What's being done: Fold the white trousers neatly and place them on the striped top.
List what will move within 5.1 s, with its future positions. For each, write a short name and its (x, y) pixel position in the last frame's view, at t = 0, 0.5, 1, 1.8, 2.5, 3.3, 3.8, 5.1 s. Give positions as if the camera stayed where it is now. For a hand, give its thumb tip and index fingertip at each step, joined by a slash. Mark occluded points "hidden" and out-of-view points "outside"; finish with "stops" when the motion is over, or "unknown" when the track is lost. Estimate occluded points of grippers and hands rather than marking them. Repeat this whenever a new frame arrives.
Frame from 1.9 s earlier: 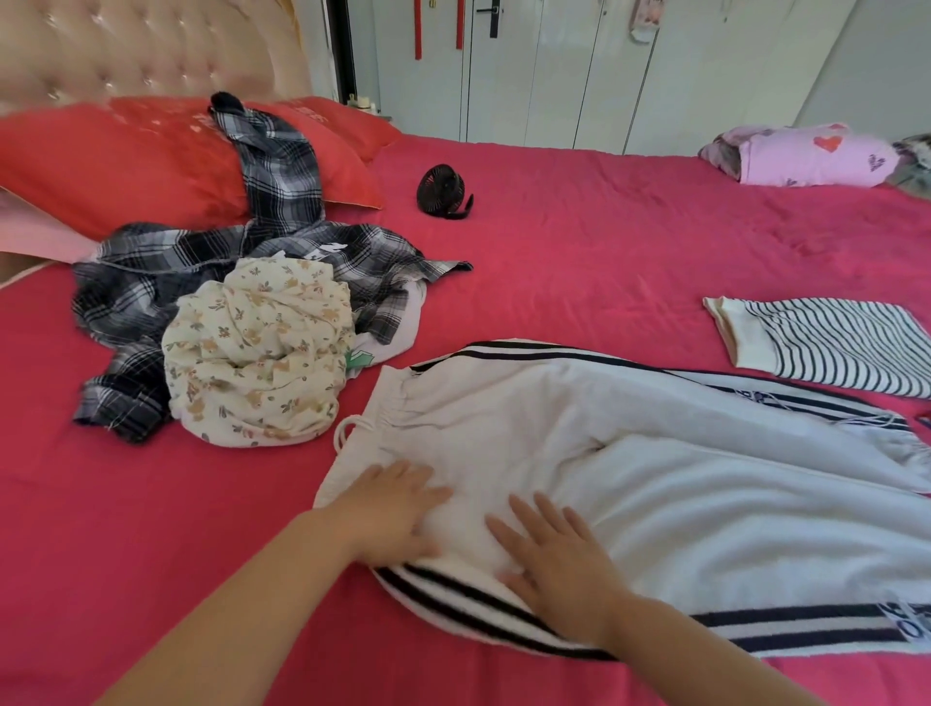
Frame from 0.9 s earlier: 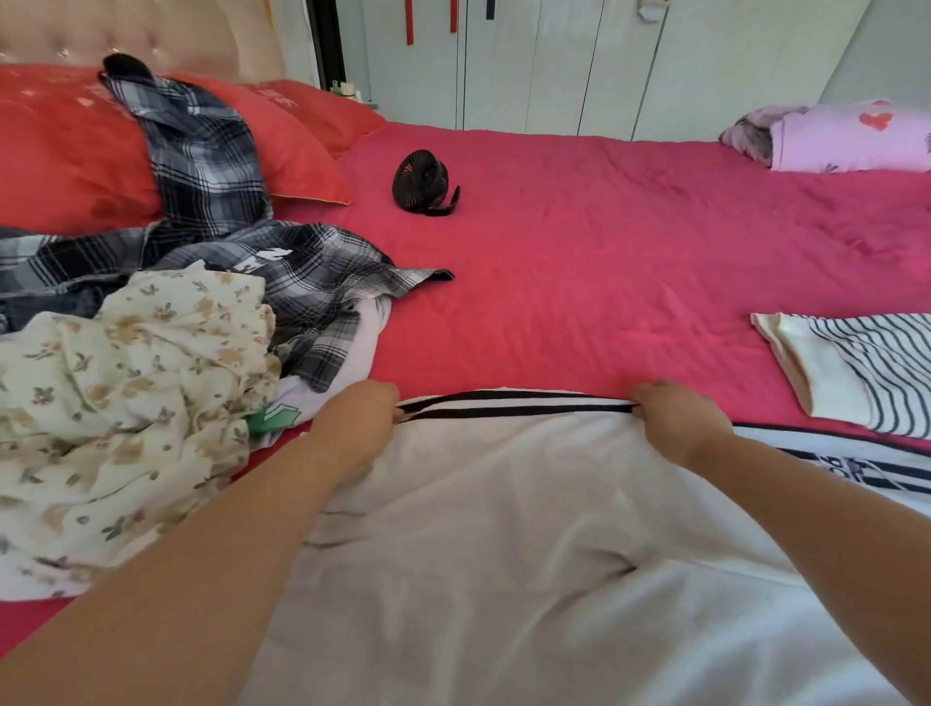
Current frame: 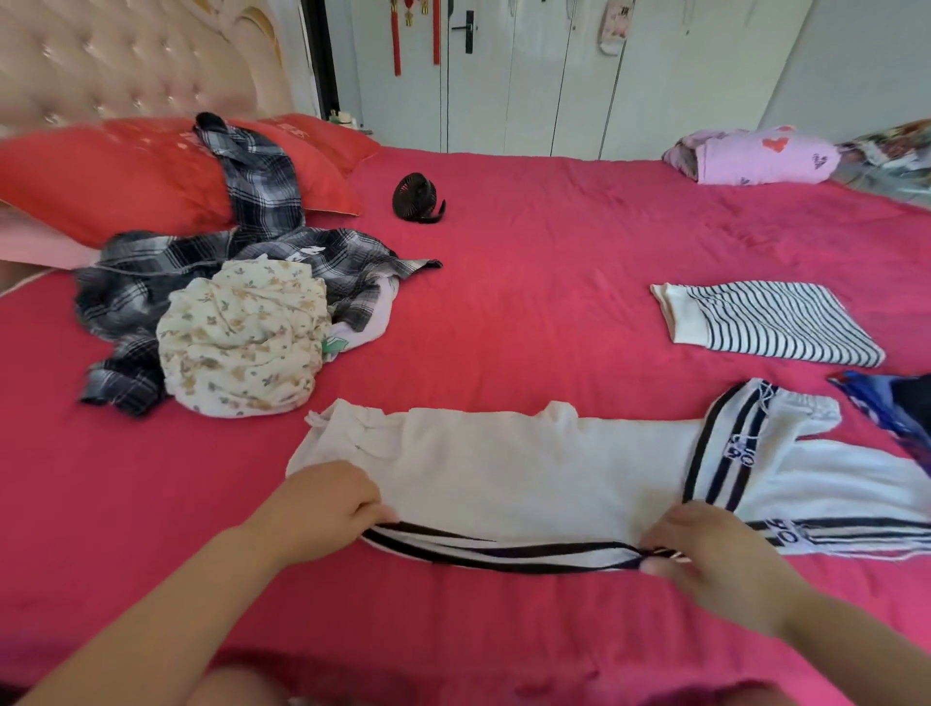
white trousers with black side stripes: (596, 488) (589, 487) (539, 484) (618, 475) (609, 486) (646, 519) (527, 495) (541, 461)
left hand: (396, 499)/(364, 520) (409, 502)/(396, 451) (685, 478)/(664, 431) (764, 431)/(768, 407) (814, 520)/(804, 465) (677, 364)/(708, 417) (535, 450)/(531, 419) (701, 426)/(688, 386)
right hand: (641, 562)/(645, 559) (584, 532)/(582, 485) (740, 452)/(733, 431) (838, 374)/(827, 366) outside (701, 456)/(705, 419) (736, 505)/(720, 473) (772, 568)/(761, 557)

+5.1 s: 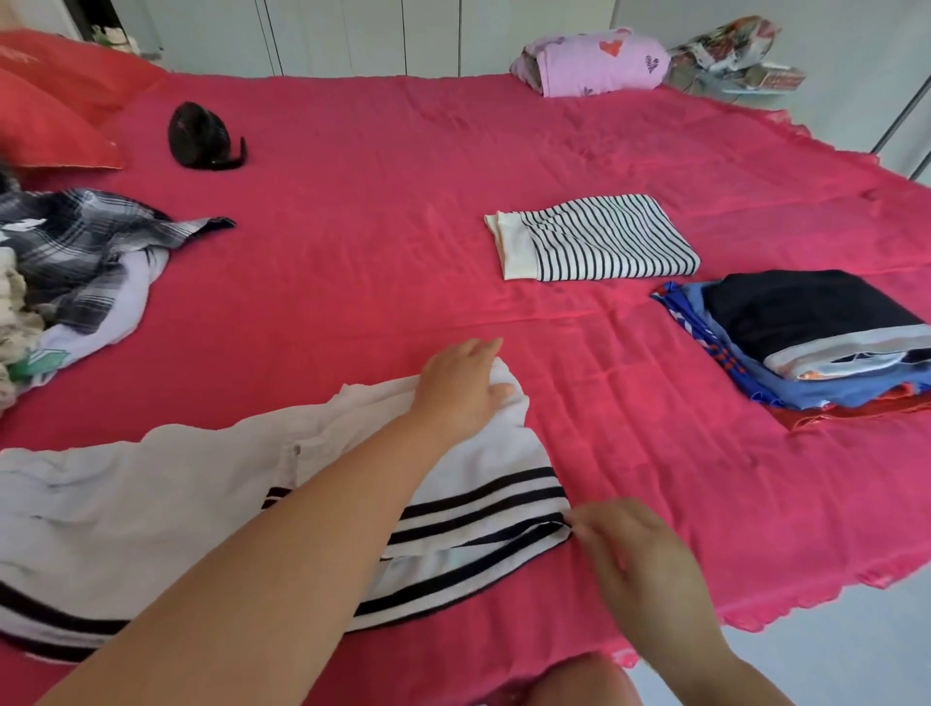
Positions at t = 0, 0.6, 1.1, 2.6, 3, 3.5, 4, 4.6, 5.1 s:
white trousers with black side stripes: (320, 466) (311, 520) (404, 500) (216, 578) (251, 562) (252, 592) (248, 604) (264, 594) (274, 582)
left hand: (509, 378)/(496, 333) (474, 458)/(449, 406) (576, 431)/(538, 379) (133, 503)/(58, 486) (155, 535)/(119, 557) (146, 550)/(116, 567) (143, 564)/(103, 583) (158, 529)/(113, 564) (163, 516)/(164, 515)
right hand: (572, 531)/(560, 523) (569, 424)/(575, 427) (635, 464)/(644, 449) (319, 557)/(294, 505) (365, 564)/(384, 506) (381, 683)/(394, 623) outside/(425, 700) (363, 560)/(392, 575) (377, 524)/(389, 502)

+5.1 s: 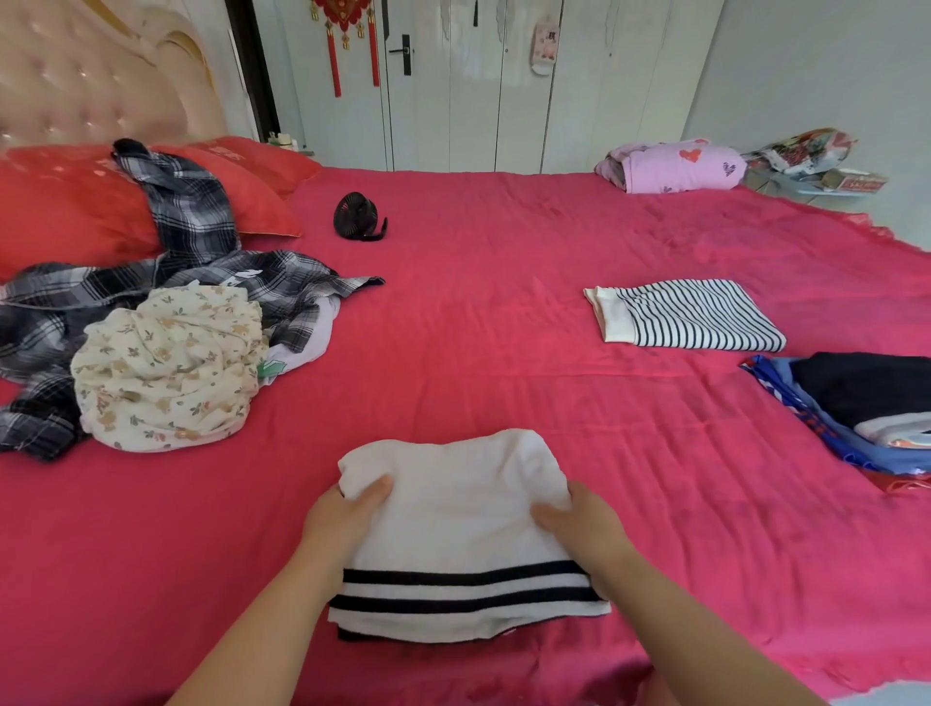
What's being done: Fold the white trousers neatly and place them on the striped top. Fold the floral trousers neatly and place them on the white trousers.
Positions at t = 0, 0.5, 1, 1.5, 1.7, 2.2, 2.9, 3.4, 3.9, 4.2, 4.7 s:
white trousers with black side stripes: (458, 534) (609, 405) (699, 299) (683, 306) stops
cream floral trousers: (172, 367) (172, 367) (172, 367) (172, 367) (172, 367) (172, 367) (172, 367) (198, 363) (441, 423) (496, 460) (482, 441)
left hand: (386, 473)/(372, 479) (536, 351)/(517, 372) (642, 259)/(612, 269) (658, 305)/(641, 290) (655, 313)/(636, 300) (607, 332)/(590, 313) (335, 405)/(317, 374) (215, 399)/(210, 393) (449, 437)/(456, 414) (490, 489)/(457, 431) (411, 346)/(421, 322)
right hand: (534, 504)/(537, 492) (681, 382)/(679, 375) (755, 289)/(759, 284) (705, 306)/(705, 298) (704, 315)/(705, 306) (678, 334)/(674, 318) (408, 408)/(410, 389) (294, 411)/(300, 403) (498, 389)/(493, 386) (623, 451)/(635, 422) (629, 485)/(614, 486)

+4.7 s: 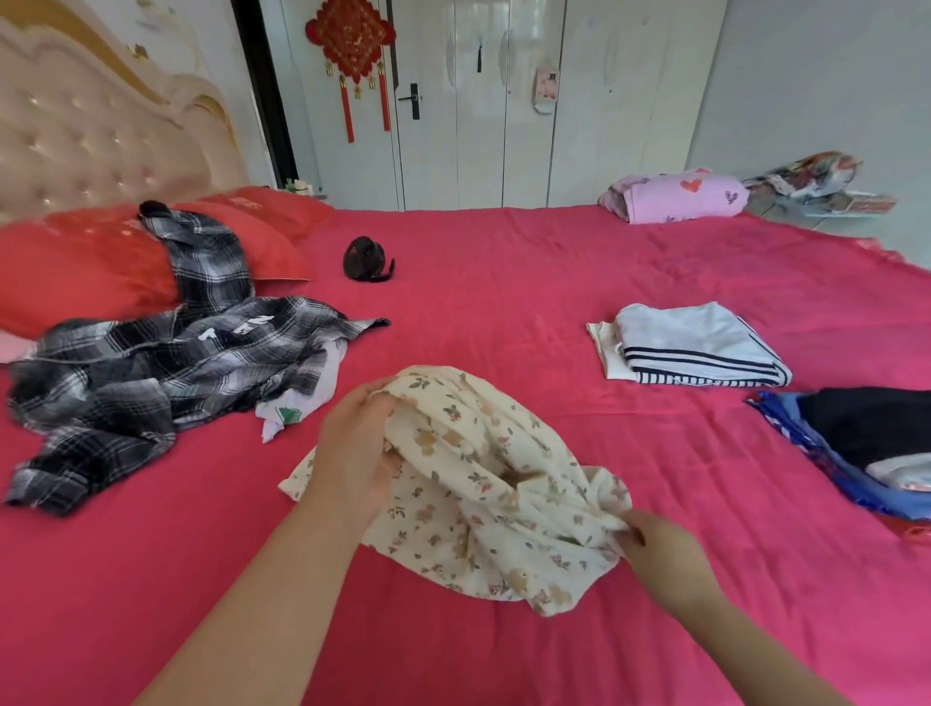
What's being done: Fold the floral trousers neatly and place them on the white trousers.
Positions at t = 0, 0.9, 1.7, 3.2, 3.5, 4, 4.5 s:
cream floral trousers: (480, 488) (442, 487) (506, 407) (489, 537) (491, 542) (469, 532) (414, 538)
left hand: (400, 404)/(409, 381) (329, 472)/(338, 460) (456, 383)/(453, 391) (423, 525)/(411, 542) (449, 497)/(439, 458) (373, 413)/(379, 402) (293, 483)/(272, 454)
right hand: (625, 535)/(610, 536) (464, 327)/(462, 283) (627, 301)/(610, 300) (536, 562)/(523, 527) (565, 528)/(563, 521) (547, 511)/(534, 490) (501, 501)/(505, 457)

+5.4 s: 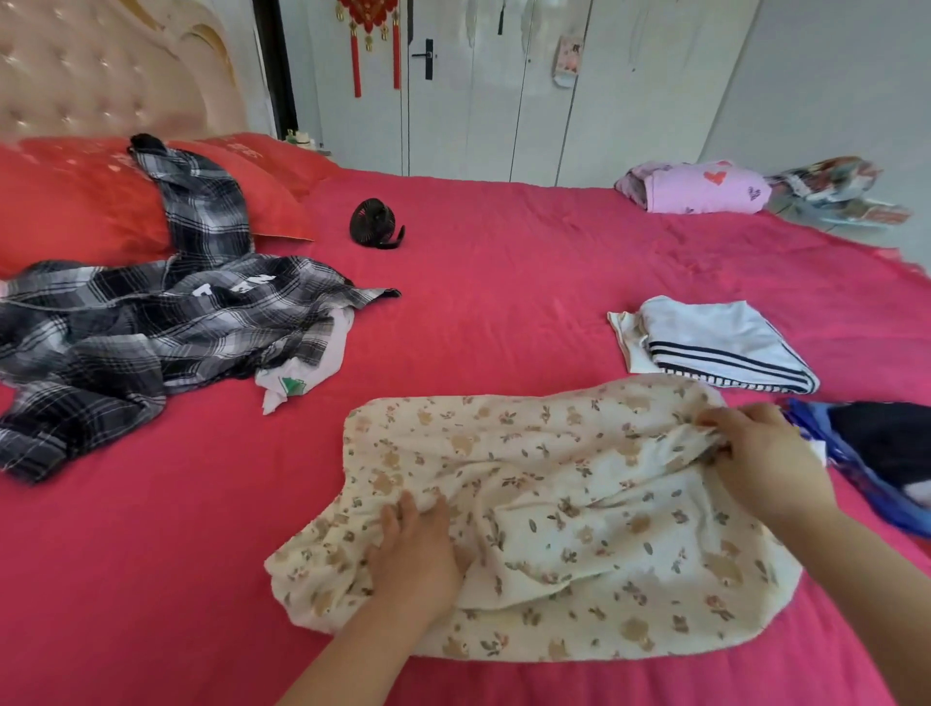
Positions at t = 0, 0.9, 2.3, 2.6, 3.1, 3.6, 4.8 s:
cream floral trousers: (553, 524) (518, 503) (531, 504) (512, 493) (527, 513) (553, 515) (570, 515)
left hand: (467, 541)/(439, 486) (404, 405)/(404, 380) (528, 444)/(521, 400) (506, 386)/(503, 357) (513, 451)/(511, 405) (576, 467)/(560, 409) (597, 440)/(602, 450)
right hand: (721, 456)/(702, 415) (547, 417)/(534, 403) (667, 450)/(680, 435) (548, 460)/(516, 422) (585, 457)/(594, 412) (844, 538)/(800, 505) (717, 496)/(719, 483)

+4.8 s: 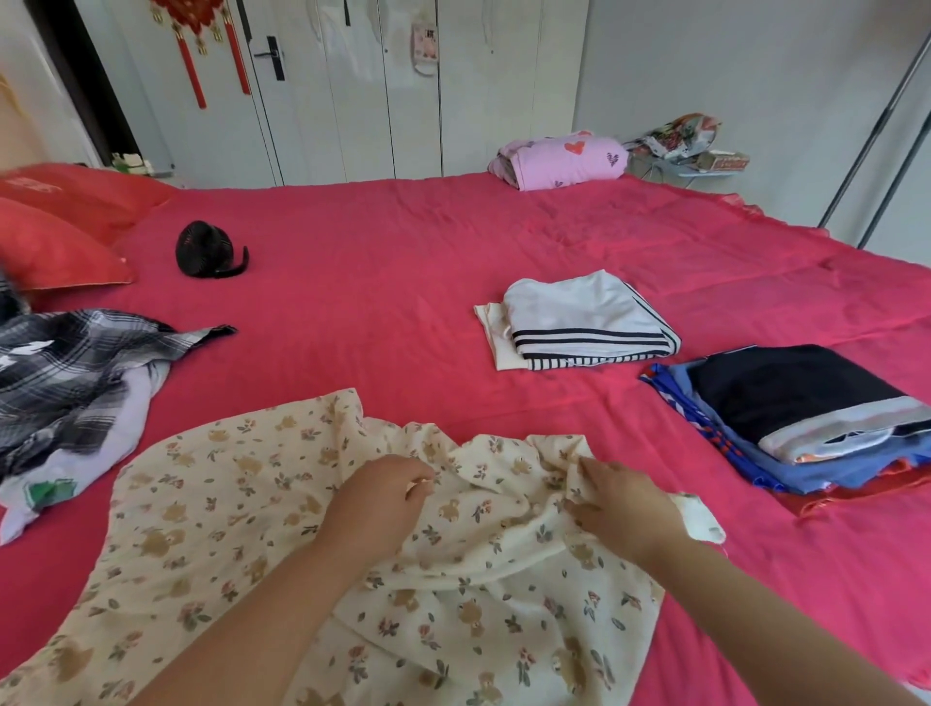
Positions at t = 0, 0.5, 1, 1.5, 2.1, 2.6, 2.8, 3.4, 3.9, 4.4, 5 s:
cream floral trousers: (415, 568) (450, 495) (453, 438) (399, 475) (382, 540) (373, 555) (372, 555) (410, 564) (402, 546) stops
left hand: (428, 472)/(441, 479) (471, 426)/(461, 442) (475, 357)/(445, 338) (486, 416)/(474, 385) (455, 500)/(455, 495) (572, 646)/(520, 523) (538, 659)/(558, 576) outside/(590, 669) (493, 537)/(467, 485) (499, 520)/(482, 454) (213, 470)/(212, 444)
right hand: (575, 497)/(580, 478) (666, 355)/(673, 385) (649, 354)/(655, 344) (591, 403)/(586, 386) (674, 481)/(648, 472) (719, 511)/(731, 552) (726, 503)/(712, 513) (830, 553)/(804, 527) (624, 508)/(608, 468) (628, 508)/(627, 464) (450, 434)/(450, 412)

